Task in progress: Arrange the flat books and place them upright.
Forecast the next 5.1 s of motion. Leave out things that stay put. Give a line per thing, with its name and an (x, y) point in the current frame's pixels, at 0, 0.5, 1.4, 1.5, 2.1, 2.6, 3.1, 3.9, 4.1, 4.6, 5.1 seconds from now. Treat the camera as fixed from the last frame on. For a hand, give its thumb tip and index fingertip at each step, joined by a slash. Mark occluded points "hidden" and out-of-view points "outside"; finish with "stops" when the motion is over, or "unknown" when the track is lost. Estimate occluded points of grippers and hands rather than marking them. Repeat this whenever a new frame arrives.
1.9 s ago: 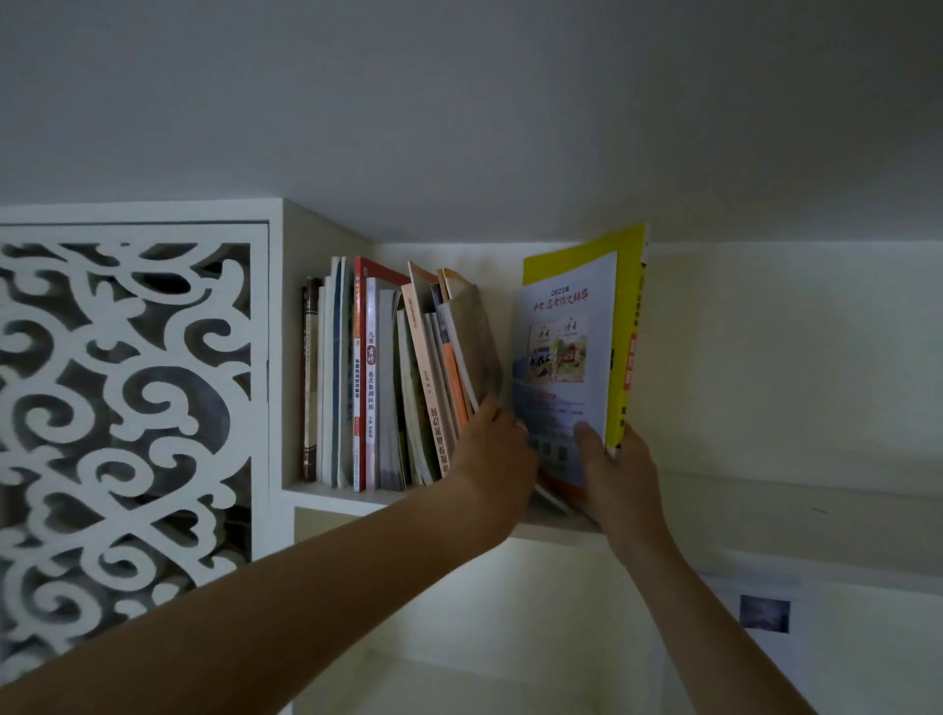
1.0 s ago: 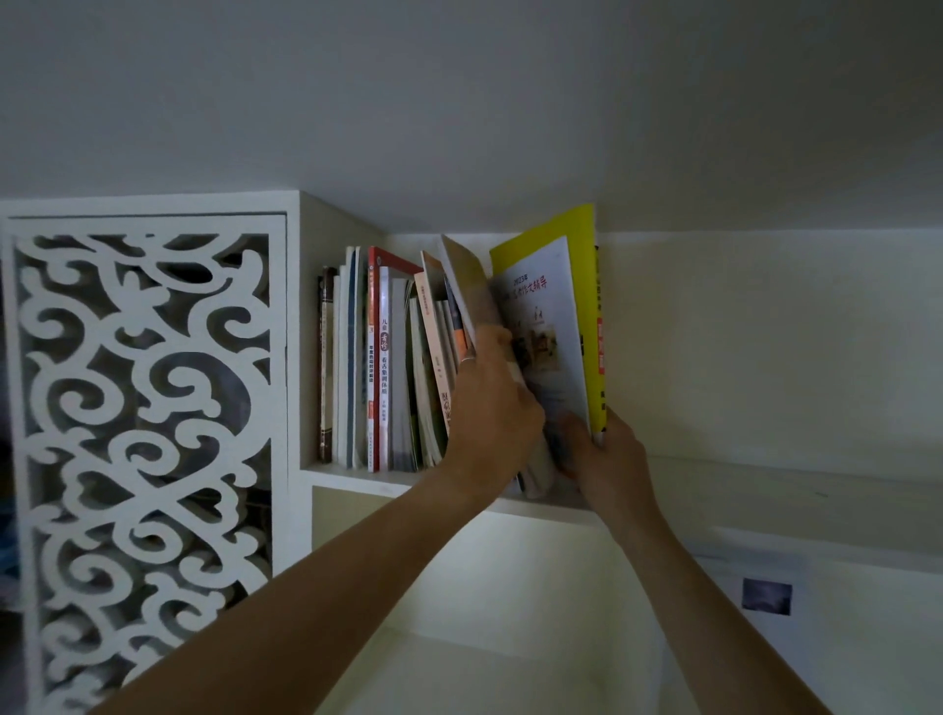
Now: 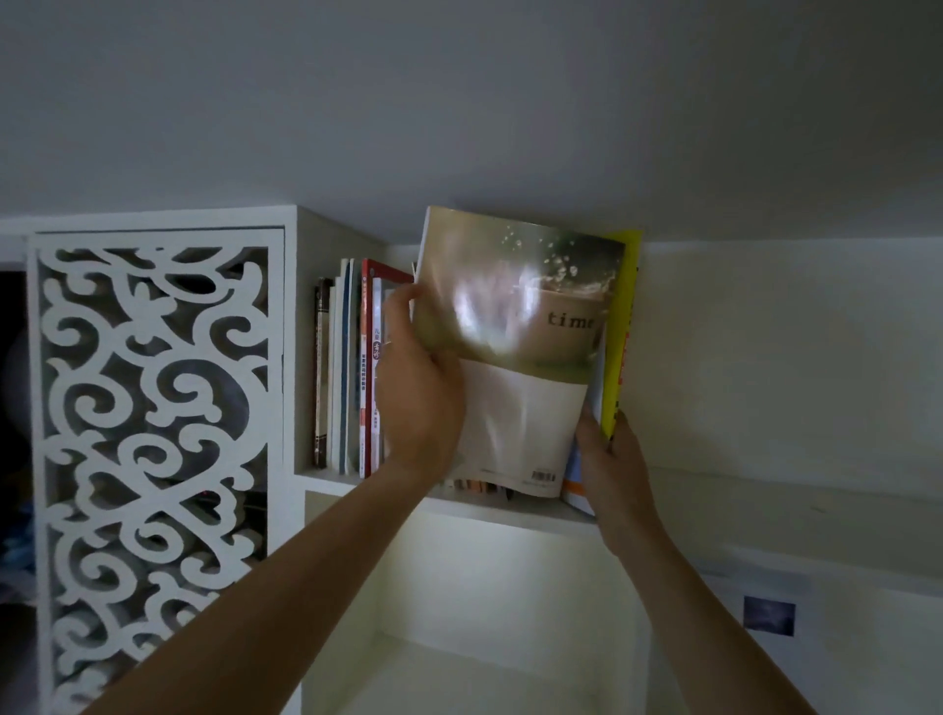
large yellow book: (619, 339) (609, 254) (549, 345) (545, 346) (522, 329) (523, 342) (533, 343) (536, 342) (542, 340) (505, 343) (482, 322)
green and beige 'time' magazine: (516, 354) (571, 372) (526, 344) (517, 330) (507, 328) (494, 376) (473, 336) (508, 335) (470, 332) (458, 335) (456, 315)
white magazine with red panel: hidden (494, 333) (494, 333) (494, 333) (494, 333) (493, 346) (461, 321) (477, 320) (453, 324) (444, 328) (449, 315)
left hand: (435, 336)/(422, 293) (505, 361)/(500, 309) (571, 375)/(555, 341) (564, 365)/(539, 327) (528, 358)/(524, 349) (507, 395)/(468, 347) (492, 406)/(470, 352) (523, 419)/(516, 368) (505, 413)/(486, 362) (498, 395)/(488, 353) (499, 361)/(483, 331)
right hand: (582, 404)/(577, 400) (579, 405)/(593, 389) (509, 439)/(546, 378) (507, 441)/(538, 372) (534, 426)/(529, 383) (556, 423)/(541, 438) (556, 444)/(552, 440) (524, 418)/(522, 423) (555, 416)/(551, 420) (501, 434)/(522, 388) (453, 483)/(511, 427)

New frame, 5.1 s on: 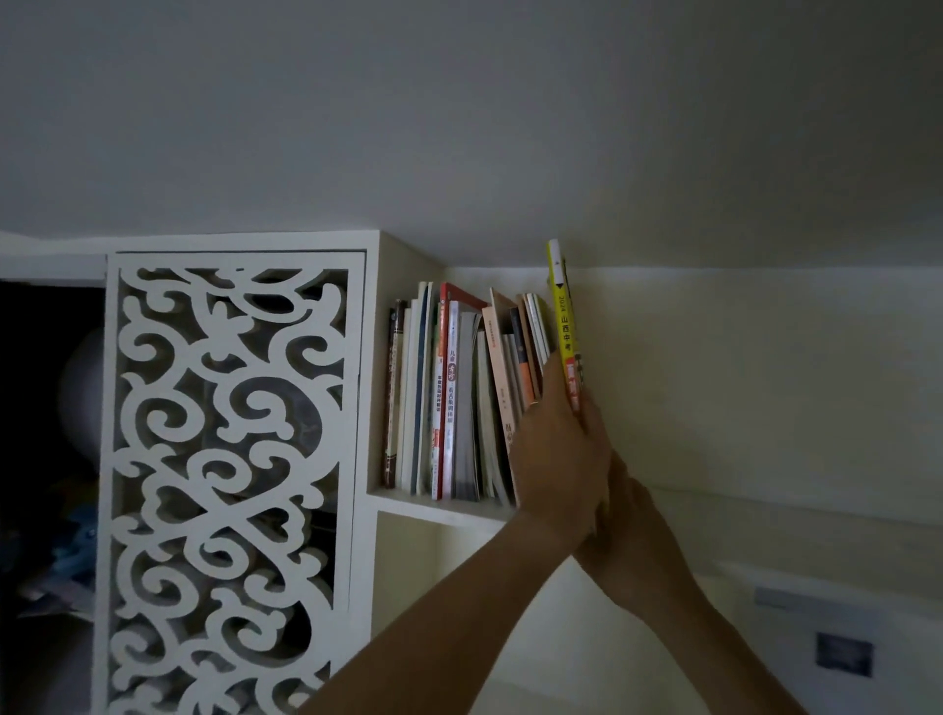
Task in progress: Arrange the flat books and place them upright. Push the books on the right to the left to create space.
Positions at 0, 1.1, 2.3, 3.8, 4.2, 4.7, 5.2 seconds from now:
large yellow book: (567, 346) (404, 376) (305, 386) (357, 361) (365, 365) (381, 333) (399, 341)
green and beige 'time' magazine: (542, 339) (554, 388) (565, 410) (576, 407) stops
white magazine with red panel: (535, 339) (545, 388) (558, 410) (570, 407) stops
orange and black book: (525, 376) (525, 376) (525, 376) (531, 422) (524, 422) (521, 414) (516, 413)
row of assorted books: (448, 395) (448, 395) (458, 396) (473, 394) stops
left hand: (588, 386)/(568, 356) (371, 422)/(380, 361) (265, 451)/(277, 374) (336, 383)/(348, 346) (342, 376)/(353, 339) (411, 398)/(381, 352) (423, 389)/(395, 358)
right hand: (542, 508)/(589, 451) (544, 488)/(576, 439) (389, 416)/(448, 360) (394, 397)/(426, 349) (392, 407)/(423, 345) (402, 421)/(428, 353) (434, 423)/(444, 360)

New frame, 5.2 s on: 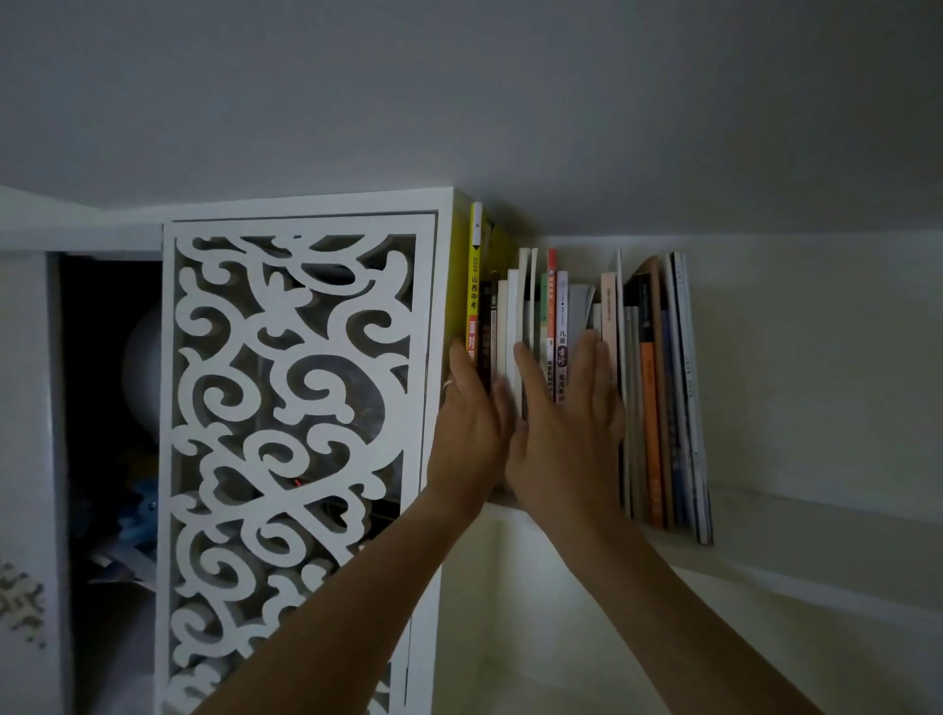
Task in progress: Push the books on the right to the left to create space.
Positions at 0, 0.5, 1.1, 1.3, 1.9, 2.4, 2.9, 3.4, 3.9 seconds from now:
large yellow book: (473, 317) (474, 300) (457, 316) (457, 348) stops
green and beige 'time' magazine: (695, 398) (682, 374) (679, 381) (680, 394) (707, 369) (710, 373) (756, 365) (732, 365) (736, 362)
white magazine with red panel: (687, 398) (674, 374) (669, 381) (670, 394) (683, 361) (680, 364) (725, 348) (696, 348) (700, 344)
brown kraft notebook: (663, 361) (660, 350) (657, 357) (660, 353) (662, 345) (662, 345) (662, 345) (660, 335) (680, 350)
orange and black book: (651, 405) (654, 401) (656, 399) (659, 399) (673, 373) stops
left hand: (500, 373)/(467, 337) (509, 393)/(480, 336) (482, 395)/(441, 340) (569, 419)/(542, 363) (661, 424)/(651, 359) (659, 427)/(660, 364) (678, 443)/(640, 377) (674, 426)/(659, 409) (694, 426)/(679, 409)
right hand: (514, 412)/(527, 339) (639, 449)/(678, 394) (626, 486)/(665, 398) (653, 447)/(676, 397) (693, 422)/(675, 403) (698, 436)/(694, 400) (691, 448)/(726, 373) (668, 449)/(694, 383) (660, 446)/(691, 381)

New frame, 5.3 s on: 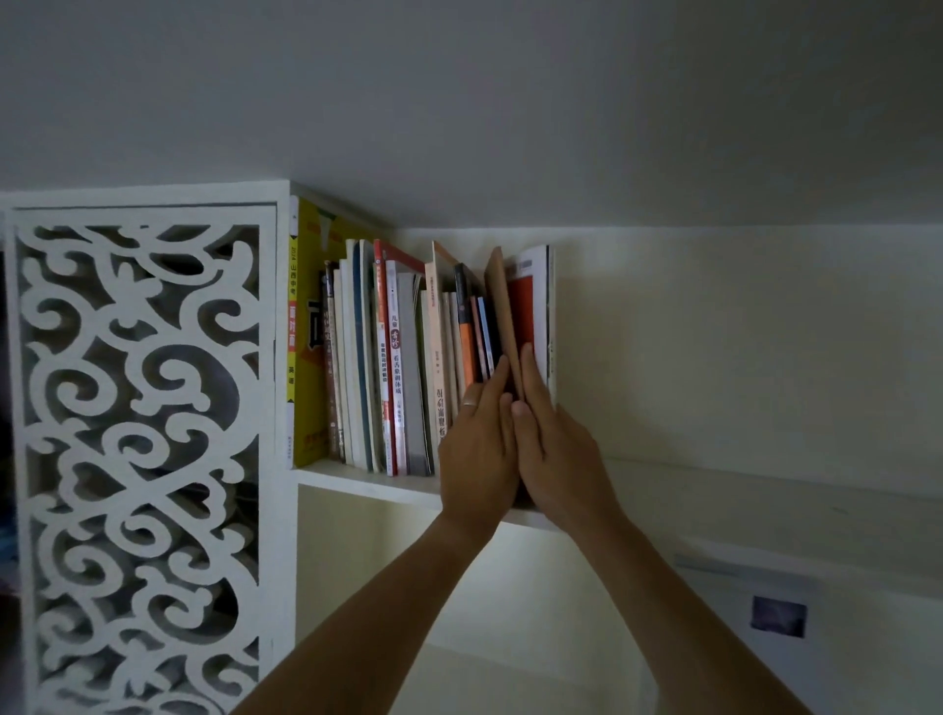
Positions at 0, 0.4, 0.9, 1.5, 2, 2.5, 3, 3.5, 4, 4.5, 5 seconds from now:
green and beige 'time' magazine: (553, 346) (529, 340) (538, 345) (547, 341) (563, 342) (579, 344) (527, 343) (524, 345) (530, 345) (514, 325) (508, 331)
white magazine with red panel: (529, 324) (520, 333) (531, 338) (541, 340) (556, 342) (570, 344) (520, 343) (516, 345) (518, 345) (506, 325) (500, 331)
brown kraft notebook: (502, 324) (504, 326) (516, 337) (519, 324) (532, 323) (544, 321) (514, 329) (505, 344) (507, 344) (497, 324) (489, 323)
white magazine with blue photo: hidden hidden hidden (464, 281) (526, 299) (488, 328) (497, 316) (496, 337) (500, 344) (492, 317) (483, 316)
left hand: (512, 394)/(504, 361) (491, 394)/(511, 372) (455, 390)/(457, 391) (479, 365)/(449, 307) (531, 429)/(487, 349) (503, 372)/(482, 349) (510, 371)/(501, 357) (487, 383)/(481, 354) (472, 388)/(440, 356) (522, 371)/(512, 368) (524, 366)/(483, 329)
right hand: (515, 399)/(532, 342) (492, 421)/(556, 344) (520, 409)/(544, 380) (500, 418)/(526, 354) (521, 426)/(539, 389) (519, 411)/(541, 354) (513, 408)/(542, 347) (492, 421)/(544, 360) (493, 400)/(569, 351) (492, 430)/(511, 412) (501, 455)/(525, 430)

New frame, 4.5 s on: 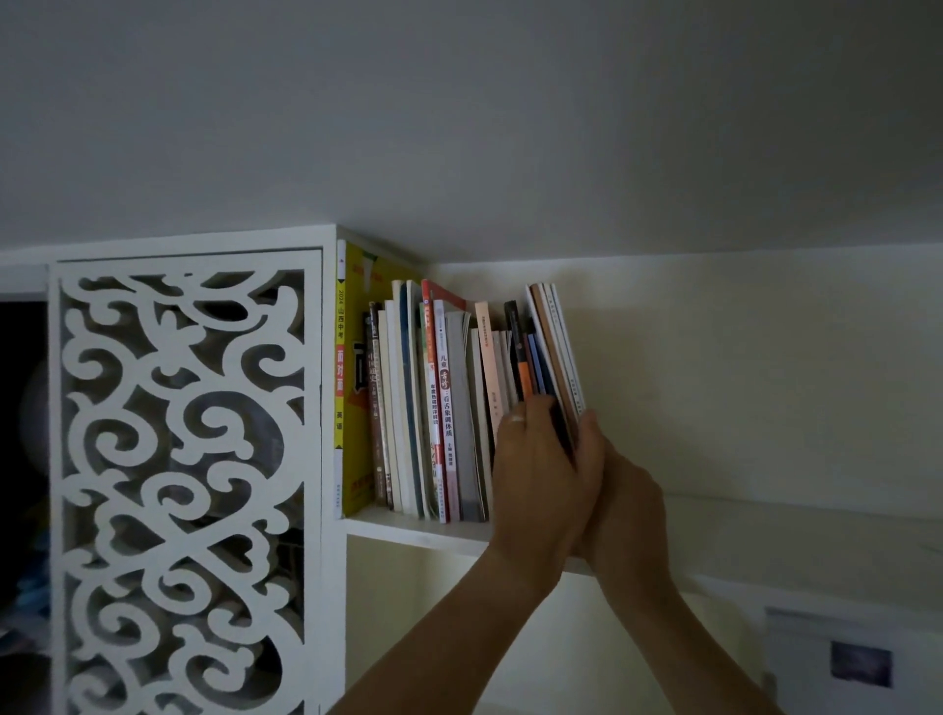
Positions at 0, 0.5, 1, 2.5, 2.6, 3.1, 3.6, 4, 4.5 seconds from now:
green and beige 'time' magazine: (569, 361) (562, 367) (553, 359) (276, 419) (274, 417) (313, 409) (364, 348) (372, 358) (392, 345)
white magazine with red panel: (560, 361) (554, 368) (537, 352) (239, 375) (234, 374) (281, 358) (353, 332) (361, 350) (381, 338)
brown kraft notebook: (554, 361) (545, 362) (504, 350) (38, 364) (12, 364) (117, 359) (282, 328) (327, 343) (346, 339)
white magazine with blue photo: (545, 354) (535, 354) (491, 341) (19, 342) outside (99, 339) (268, 310) (319, 335) (338, 325)
thin pink and blue booklets: (538, 369) hidden hidden (518, 433) (515, 431) (528, 432) (639, 511) stops
orange and black book: (523, 376) (523, 376) (523, 376) (516, 432) (511, 430) (525, 419) (536, 419) stops
row of assorted books: (441, 402) (441, 402) (441, 402) (448, 396) (444, 395) (460, 398) (473, 398) stops
left hand: (587, 411)/(570, 406) (584, 404)/(537, 367) (552, 396)/(495, 334) (254, 397)/(240, 364) (254, 401)/(233, 352) (289, 401)/(269, 352) (355, 379)/(318, 325) (370, 386)/(331, 343) (395, 370)/(367, 344)
right hand: (549, 471)/(566, 450) (559, 498)/(583, 469) (508, 606)/(544, 428) (362, 417)/(460, 357) (355, 409)/(459, 358) (374, 405)/(472, 354) (388, 401)/(483, 355) (404, 416)/(484, 353) (411, 421)/(482, 355)

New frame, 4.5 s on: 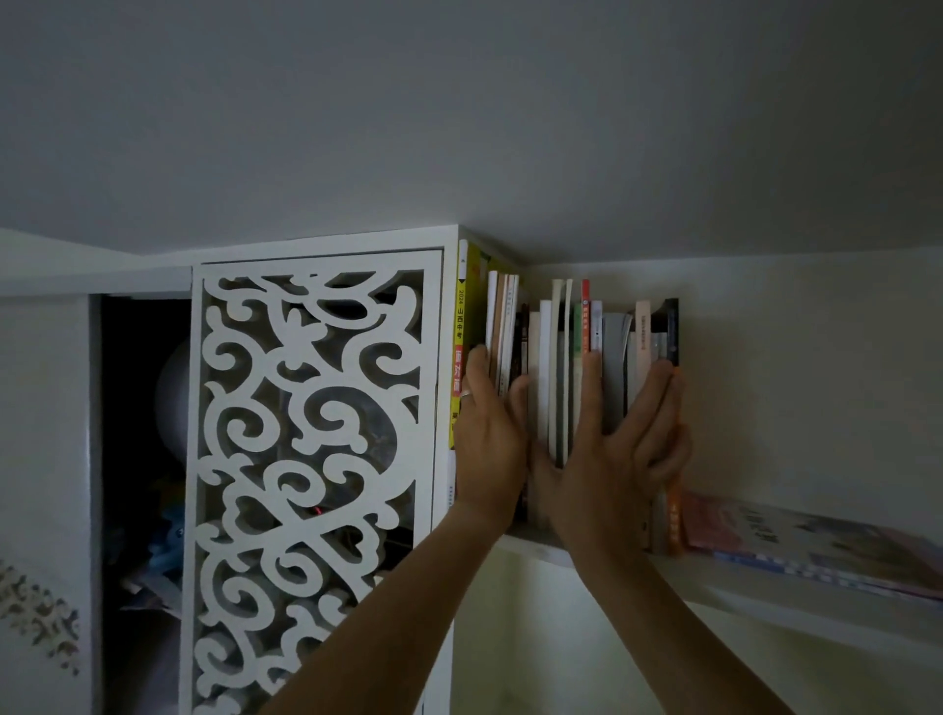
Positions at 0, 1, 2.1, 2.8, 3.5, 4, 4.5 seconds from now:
green and beige 'time' magazine: (511, 346) (500, 392) stops
white magazine with red panel: (501, 339) (494, 392) stops
brown kraft notebook: (495, 339) (486, 392) stops
white magazine with blue photo: (489, 324) (480, 393) stops
thin pink and blue booklets: (818, 545) (818, 545) (773, 535) (689, 428) (715, 393) (718, 393) (726, 392)
orange and black book: (673, 425) (663, 383) (674, 416) (663, 419) (693, 404) (694, 404) (703, 403)
left hand: (516, 372)/(486, 345) (571, 438)/(550, 374) (686, 463)/(649, 378) (650, 432)/(633, 383) (647, 422)/(549, 381) (632, 419)/(533, 402) (662, 435)/(542, 424)
right hand: (528, 426)/(610, 360) (572, 462)/(666, 376) (795, 575)/(751, 523) (659, 433)/(659, 397) (626, 506)/(722, 396) (641, 502)/(727, 403) (643, 488)/(723, 406)

